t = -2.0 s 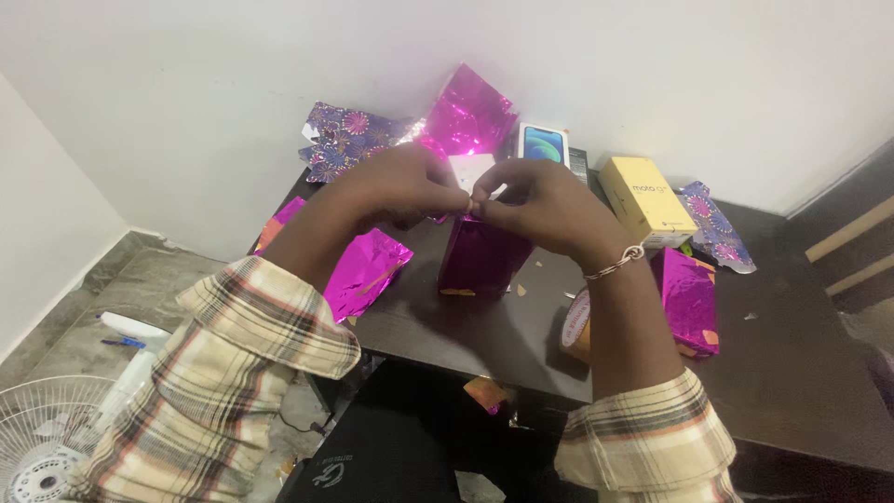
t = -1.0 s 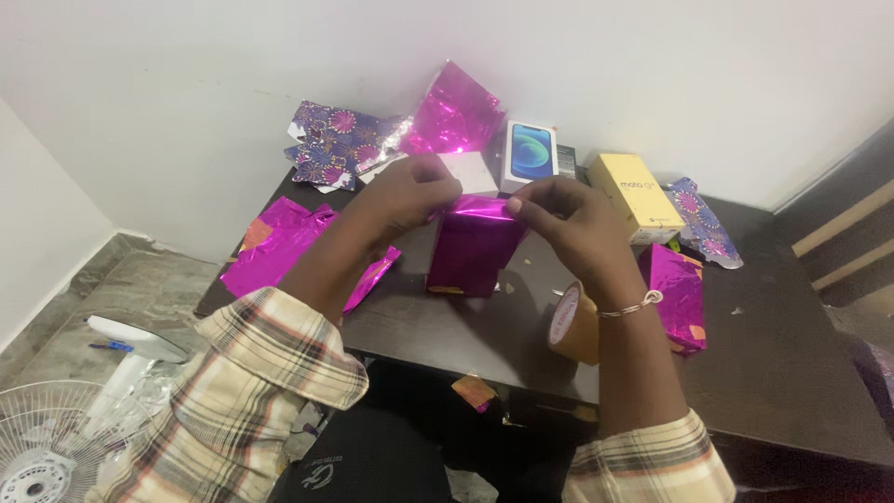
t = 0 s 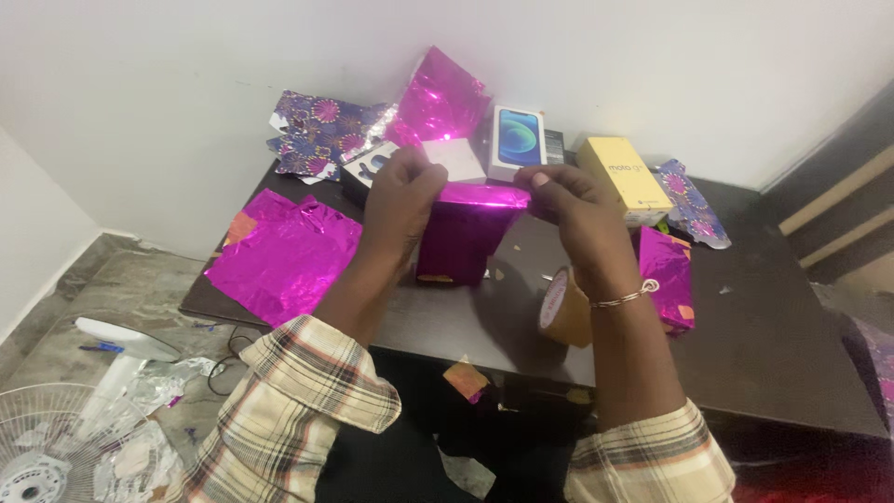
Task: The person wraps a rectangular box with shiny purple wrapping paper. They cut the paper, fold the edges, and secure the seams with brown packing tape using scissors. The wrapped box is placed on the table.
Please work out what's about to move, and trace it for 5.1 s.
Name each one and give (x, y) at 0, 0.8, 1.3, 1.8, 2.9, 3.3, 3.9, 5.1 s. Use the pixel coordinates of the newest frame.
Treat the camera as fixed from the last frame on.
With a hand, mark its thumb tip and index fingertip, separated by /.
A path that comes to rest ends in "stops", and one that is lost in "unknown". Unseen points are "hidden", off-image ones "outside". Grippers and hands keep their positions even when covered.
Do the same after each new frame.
brown packing tape roll: (566, 307) (566, 307) (570, 302) (545, 271) (541, 217) (489, 149) (461, 145) (465, 149)
left hand: (442, 172)/(430, 183) (437, 167)/(427, 175) (443, 165)/(430, 177) (442, 163)/(430, 173) (447, 166)/(440, 173) (446, 182)/(446, 155) (443, 183)/(444, 135) (448, 180)/(446, 172)
right hand: (535, 176)/(520, 174) (598, 292)/(613, 266) (573, 280)/(582, 270) (572, 260)/(567, 246) (570, 189)/(580, 192) (524, 122)/(530, 125) (488, 110)/(499, 75) (476, 128)/(487, 130)

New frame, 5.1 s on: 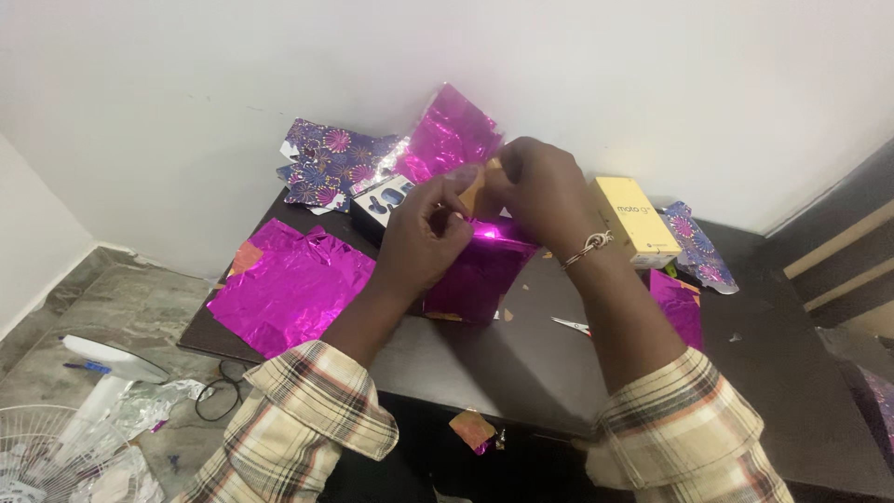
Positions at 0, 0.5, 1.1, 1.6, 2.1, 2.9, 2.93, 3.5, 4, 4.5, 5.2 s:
brown packing tape roll: (482, 193) (480, 193) (487, 199) (492, 209) hidden hidden hidden hidden hidden hidden hidden
orange-handled scissors: (580, 327) (580, 327) (580, 327) (580, 327) (580, 327) (584, 333) (584, 332) (598, 247) (554, 231) (558, 229) (548, 225)
left hand: (462, 220)/(460, 212) (465, 221)/(459, 207) (467, 219)/(474, 165) (467, 218)/(474, 206) (468, 216)/(481, 201) (469, 214)/(482, 196) stops
right hand: (491, 169)/(502, 171) (487, 167)/(495, 162) (500, 174)/(502, 116) (500, 194)/(508, 136) (529, 204)/(532, 133) (602, 342)/(602, 327) (602, 343)/(602, 327) (608, 263)/(603, 267) (563, 246)/(576, 247) (562, 250)/(572, 243) (553, 246)/(568, 232)

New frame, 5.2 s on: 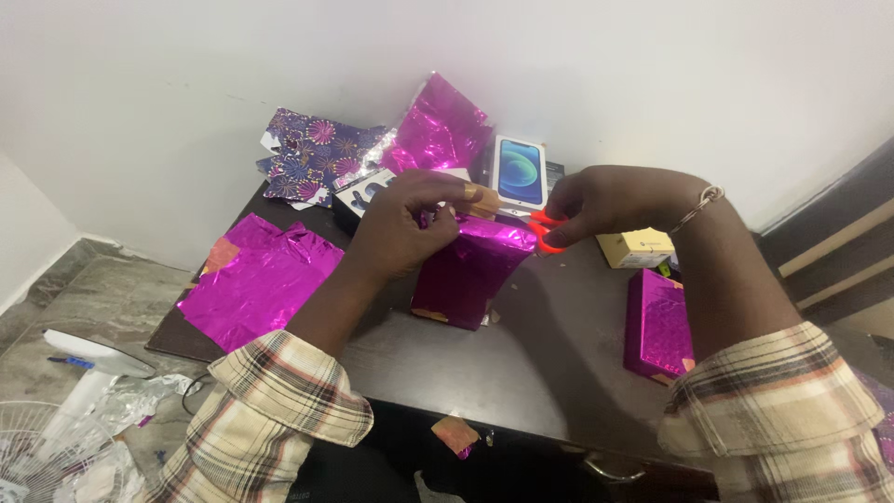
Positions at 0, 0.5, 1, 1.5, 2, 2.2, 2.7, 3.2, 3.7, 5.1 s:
orange-handled scissors: (536, 225) (532, 223) (525, 221) (521, 219) (560, 246) (549, 270) (536, 276) stops
cut piece of brown tape: (482, 198) (483, 196) (483, 195) (486, 195) (492, 185) (494, 187) (494, 188) (482, 192) (530, 169) (474, 230)
right hand: (544, 246)/(560, 231) (546, 243)/(559, 225) (540, 237)/(549, 229) (538, 235)/(542, 232) (569, 253)/(579, 247) (561, 266)/(567, 257) (549, 242)/(544, 240) (497, 202)/(515, 154) (551, 176)/(555, 159) (483, 230)/(523, 215)

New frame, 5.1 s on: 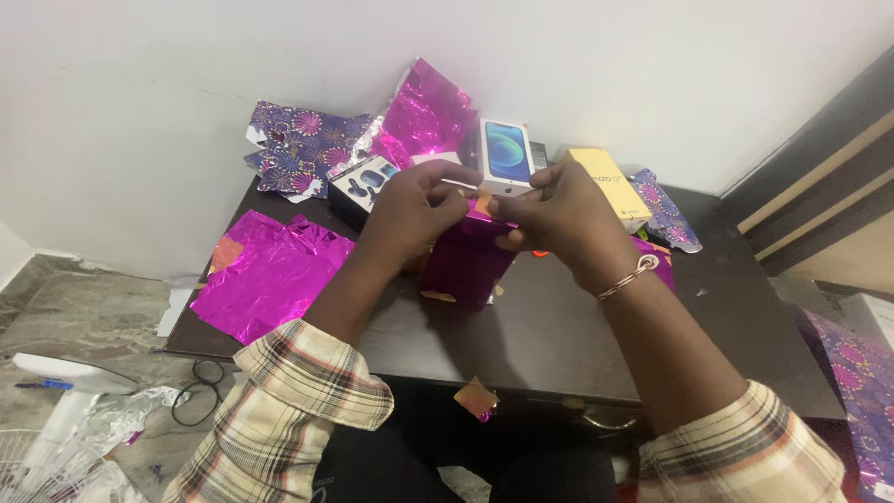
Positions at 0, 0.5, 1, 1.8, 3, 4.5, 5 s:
box wrapped in shiny purple paper: (468, 256) (474, 251) (477, 255) (477, 254) (476, 253) (492, 312) (514, 312)
orange-handled scissors: (539, 253) (539, 253) (539, 253) (539, 253) (539, 253) (570, 297) (588, 331)
cut piece of brown tape: (483, 204) (497, 207) (499, 211) (499, 212) (497, 214) (500, 307) (523, 313)
left hand: (463, 198)/(472, 182) (466, 196)/(483, 188) (466, 203)/(482, 197) (465, 204)/(479, 199) (465, 203)/(480, 201) (460, 287)/(454, 244) (495, 285)/(490, 234)
right hand: (494, 202)/(527, 187) (512, 199)/(508, 212) (522, 200)/(514, 211) (515, 188)/(513, 177) (556, 221)/(557, 210) (585, 317)/(582, 330) (615, 371)/(611, 367)

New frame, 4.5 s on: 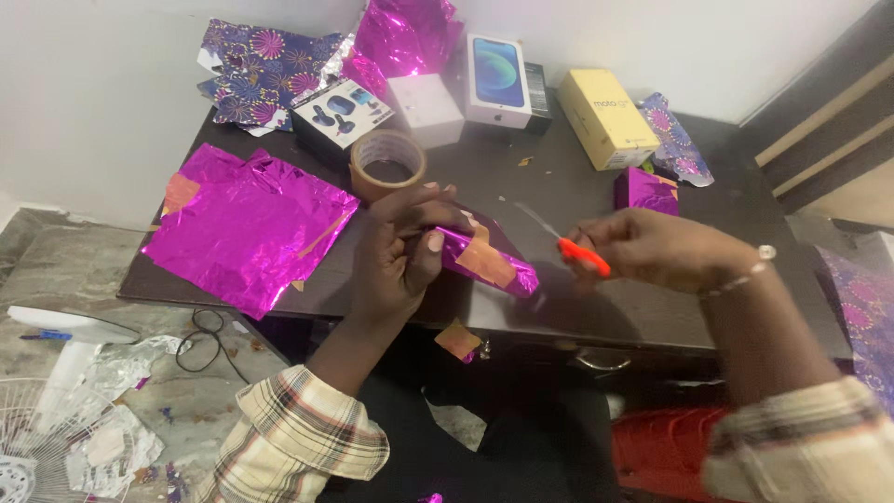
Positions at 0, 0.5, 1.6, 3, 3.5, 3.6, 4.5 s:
box wrapped in shiny purple paper: (475, 265) (500, 265) (518, 270) (499, 194) (492, 177) (498, 165) (499, 106)
orange-handled scissors: (567, 246) (586, 283) (574, 281) (564, 213) (565, 196) (565, 179) (565, 179)
cut piece of brown tape: (485, 260) (510, 265) (525, 267) (514, 168) (520, 114) hidden hidden
left hand: (437, 238)/(431, 188) (477, 235)/(472, 175) (499, 233)/(490, 171) (472, 146)/(471, 138) (479, 79)/(458, 78) (486, 53)/(466, 55) (418, 74)/(414, 79)
right hand: (582, 267)/(580, 282) (613, 327)/(610, 322) (589, 317)/(592, 312) (570, 231)/(573, 227) (572, 201)/(567, 200) (572, 180)/(574, 172) (547, 150)/(568, 117)

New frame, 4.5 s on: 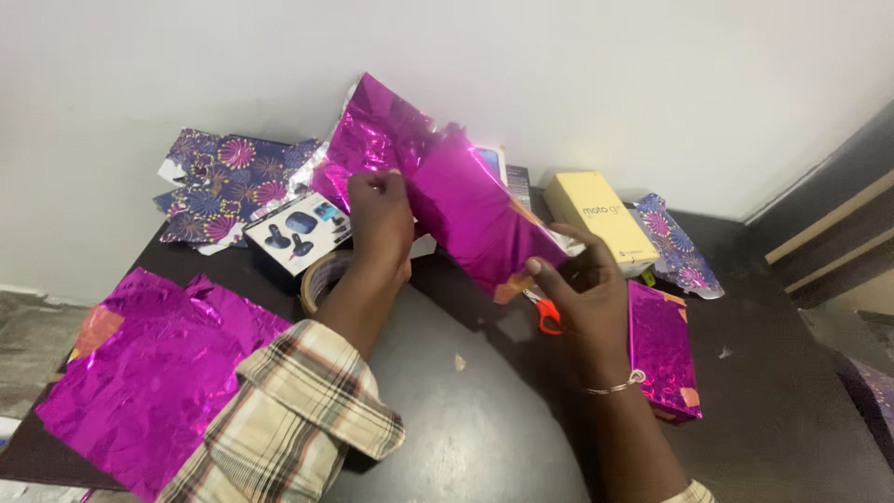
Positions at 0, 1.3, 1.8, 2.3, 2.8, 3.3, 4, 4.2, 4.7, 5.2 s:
box wrapped in shiny purple paper: (479, 212) (516, 261) (521, 267) (525, 268) (526, 285) (525, 288) (505, 288) stops
left hand: (396, 178)/(393, 180) (540, 251)/(540, 226) (545, 254)/(540, 235) (545, 253)/(545, 239) (553, 268)/(553, 252) (554, 270)/(552, 247) (552, 255)/(550, 243) (543, 256)/(530, 246) (536, 252)/(524, 245) (548, 261)/(519, 254)
right hand: (530, 265)/(553, 228) (545, 263)/(564, 236) (547, 271)/(565, 244) (568, 242)/(561, 244) (568, 253)/(567, 234) (579, 242)/(564, 236) (551, 262)/(529, 235) (549, 264)/(534, 233) (558, 265)/(546, 235) (554, 257)/(547, 243)

